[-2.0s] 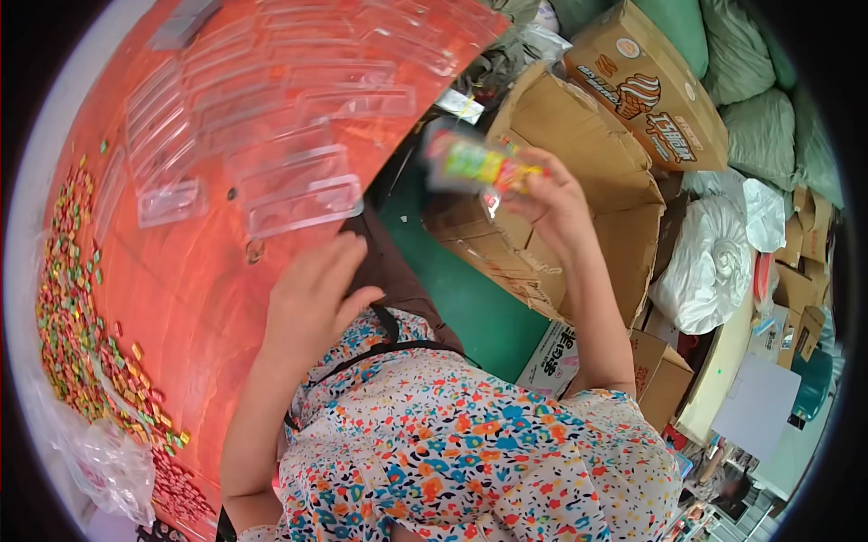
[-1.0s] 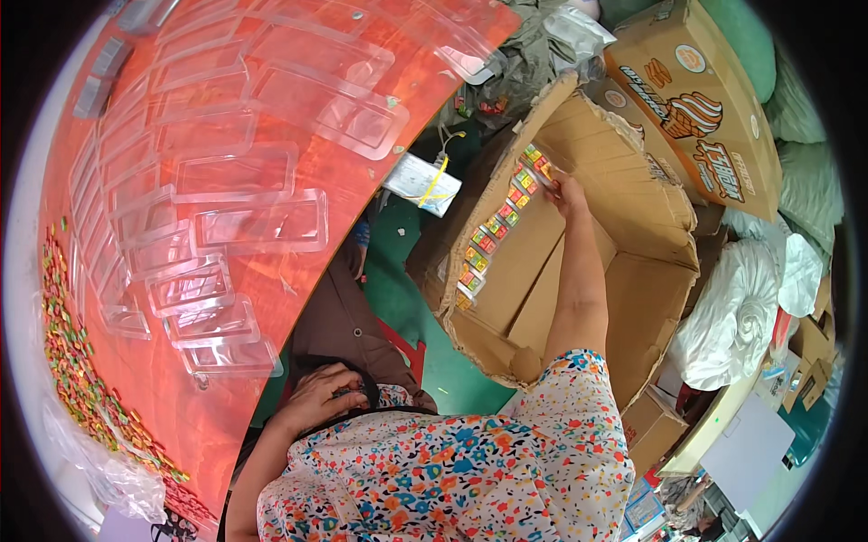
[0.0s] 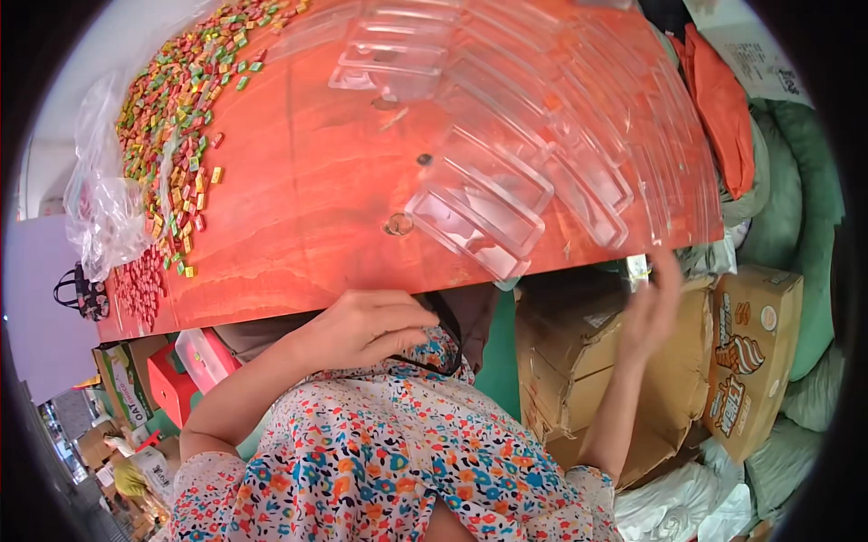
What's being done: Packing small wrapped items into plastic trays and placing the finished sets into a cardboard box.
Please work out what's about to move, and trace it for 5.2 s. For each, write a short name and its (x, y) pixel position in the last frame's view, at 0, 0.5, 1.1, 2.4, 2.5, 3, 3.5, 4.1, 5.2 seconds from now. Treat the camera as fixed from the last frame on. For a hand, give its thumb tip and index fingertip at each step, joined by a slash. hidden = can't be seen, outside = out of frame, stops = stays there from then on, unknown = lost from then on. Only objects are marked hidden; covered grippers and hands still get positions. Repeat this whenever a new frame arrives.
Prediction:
clear plastic tray: hidden hidden hidden (269, 210) (266, 212) (320, 234) (282, 229) stops
clear plastic tray: hidden hidden hidden (259, 177) (260, 179) (302, 194) hidden hidden hidden
clear plastic tray: hidden hidden (399, 69) (286, 140) (293, 140) (310, 155) hidden hidden (198, 214)
clear plastic tray: hidden hidden hidden (370, 83) (374, 82) (313, 115) (296, 123) stops
left hand: (419, 339)/(430, 321) (383, 123)/(384, 102) (346, 155)/(344, 123) (299, 225)/(287, 187) (304, 204)/(281, 160) (368, 216)/(335, 161) (252, 232)/(223, 209) (237, 268)/(199, 239) (247, 276)/(226, 270)
right hand: (638, 276)/(653, 247) (435, 76)/(471, 51) (442, 97)/(448, 63) (323, 124)/(324, 108) (378, 96)/(378, 85) (346, 112)/(332, 112) (218, 172)/(217, 160) (238, 218)/(215, 202) (255, 256)/(239, 249)

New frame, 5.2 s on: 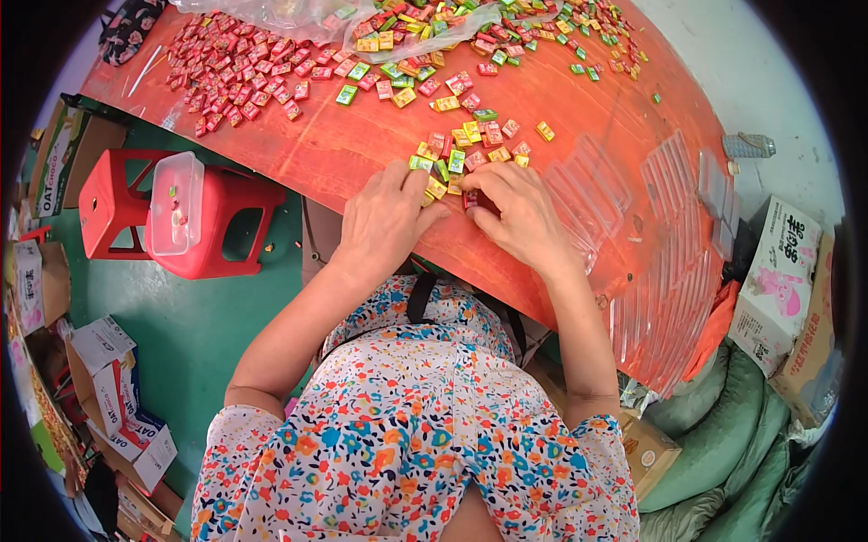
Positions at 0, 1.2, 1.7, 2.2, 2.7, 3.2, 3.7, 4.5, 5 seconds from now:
row of wrapped candies: (450, 194) (466, 207) (472, 209) (469, 210) (435, 215) (433, 209) (437, 209) (451, 210) (599, 169)
left hand: (439, 208)/(419, 179) (445, 219)/(437, 187) (463, 226)/(458, 203) (462, 165)/(468, 155) (366, 156)/(377, 138) (407, 160)/(417, 135) (389, 218)/(381, 197) (426, 221)/(437, 192) (579, 161)/(590, 149)
right hand: (476, 206)/(469, 185) (514, 206)/(520, 181) (487, 220)/(492, 195) (515, 183)/(520, 157) (423, 228)/(425, 200) (447, 167)/(443, 138) (496, 218)/(487, 190) (477, 225)/(483, 202) (603, 186)/(612, 172)

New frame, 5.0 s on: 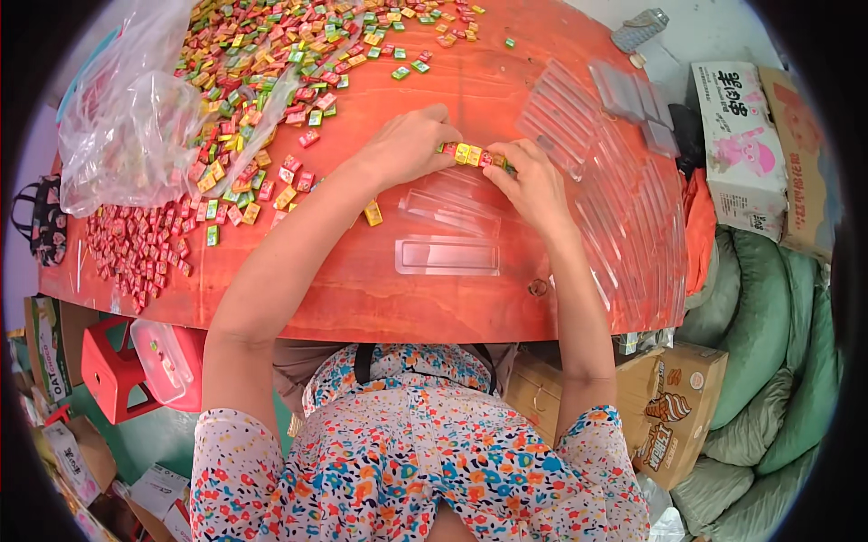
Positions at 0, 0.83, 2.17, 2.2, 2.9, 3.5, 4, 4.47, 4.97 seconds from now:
left hand: (449, 161)/(456, 140) (453, 210)/(445, 139) (298, 272)/(288, 243) (296, 273)/(286, 242) (298, 277)/(283, 236) (294, 287)/(273, 252) (296, 274)/(278, 260) (312, 263)/(288, 237) (327, 251)/(313, 234)
right hand: (488, 169)/(492, 149) (465, 195)/(478, 149) (332, 239)/(316, 221) (333, 239)/(318, 222) (341, 247)/(327, 228) (338, 244)/(321, 227) (334, 249)/(312, 232) (368, 223)/(358, 203) (351, 224)/(334, 216)

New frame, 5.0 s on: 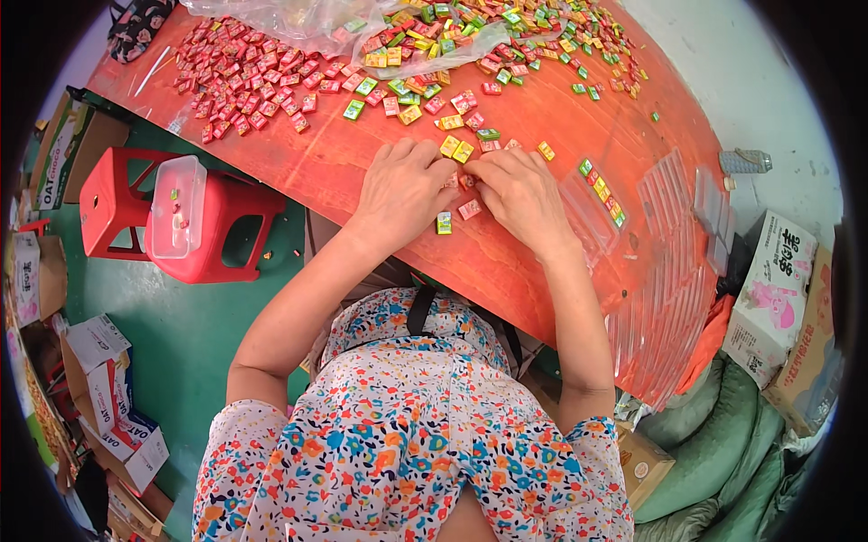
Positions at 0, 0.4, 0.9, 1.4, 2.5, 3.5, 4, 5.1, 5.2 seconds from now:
row of wrapped candies: (448, 179) (447, 181) (426, 179) (431, 179) (424, 181) (425, 183) (440, 179) (420, 191) (415, 186)
left hand: (449, 191)/(446, 170) (445, 194)/(446, 165) (386, 195)/(382, 156) (397, 197)/(397, 160) (397, 202)/(398, 164) (479, 195)/(498, 153) (405, 200)/(401, 159) (408, 199)/(408, 175) (398, 194)/(397, 172)
right hand: (483, 182)/(474, 166) (475, 183)/(478, 164) (473, 214)/(484, 190) (468, 191)/(469, 168) (451, 195)/(450, 162) (526, 187)/(532, 167) (469, 199)/(469, 168) (446, 203)/(451, 178) (437, 202)/(441, 172)

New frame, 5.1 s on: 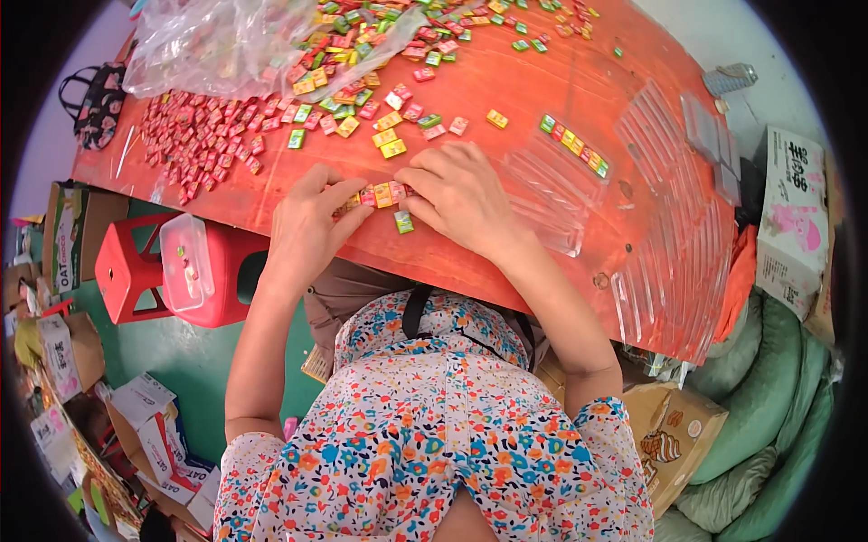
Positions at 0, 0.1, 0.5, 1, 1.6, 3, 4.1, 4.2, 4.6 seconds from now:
row of wrapped candies: (377, 196) (373, 193) (379, 191) (388, 190) (541, 173) (554, 163) (570, 167) stops
left hand: (368, 207)/(363, 185) (360, 205)/(354, 184) (352, 219)/(337, 176) (364, 215)/(352, 179) (514, 170)/(516, 150) (523, 145)/(517, 139) (412, 235)/(404, 201) (412, 231)/(404, 200) (395, 205)/(388, 180)
right hand: (407, 201)/(406, 175) (401, 202)/(395, 172) (458, 208)/(450, 183) (430, 195)/(419, 164) (553, 191)/(562, 170) unknown

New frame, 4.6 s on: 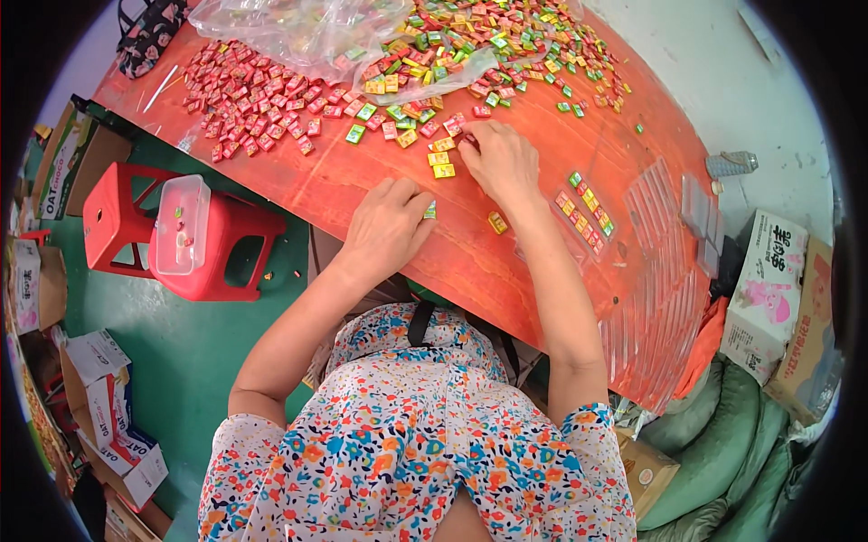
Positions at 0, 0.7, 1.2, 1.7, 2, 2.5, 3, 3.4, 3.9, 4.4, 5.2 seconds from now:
row of wrapped candies: hidden hidden (444, 173) (428, 192) (419, 191) (426, 196) (418, 194) (406, 198) stops
left hand: (426, 222)/(425, 197) (407, 205)/(405, 186) (427, 166)/(441, 149) (405, 201)/(399, 173) (392, 193)/(398, 166) (410, 211)/(412, 180) (404, 204)/(399, 182) (388, 223)/(374, 191) (372, 217)/(365, 193) (357, 188)/(377, 159) (376, 224)/(374, 184)
right hand: (462, 142)/(468, 128) (460, 182)/(457, 163) (448, 196)/(440, 178) (464, 195)/(455, 171) (446, 194)/(438, 172) (452, 194)/(444, 178) (440, 197)/(431, 171) (426, 207)/(422, 177) (423, 211)/(425, 182) (445, 216)/(447, 182) (449, 215)/(450, 185)

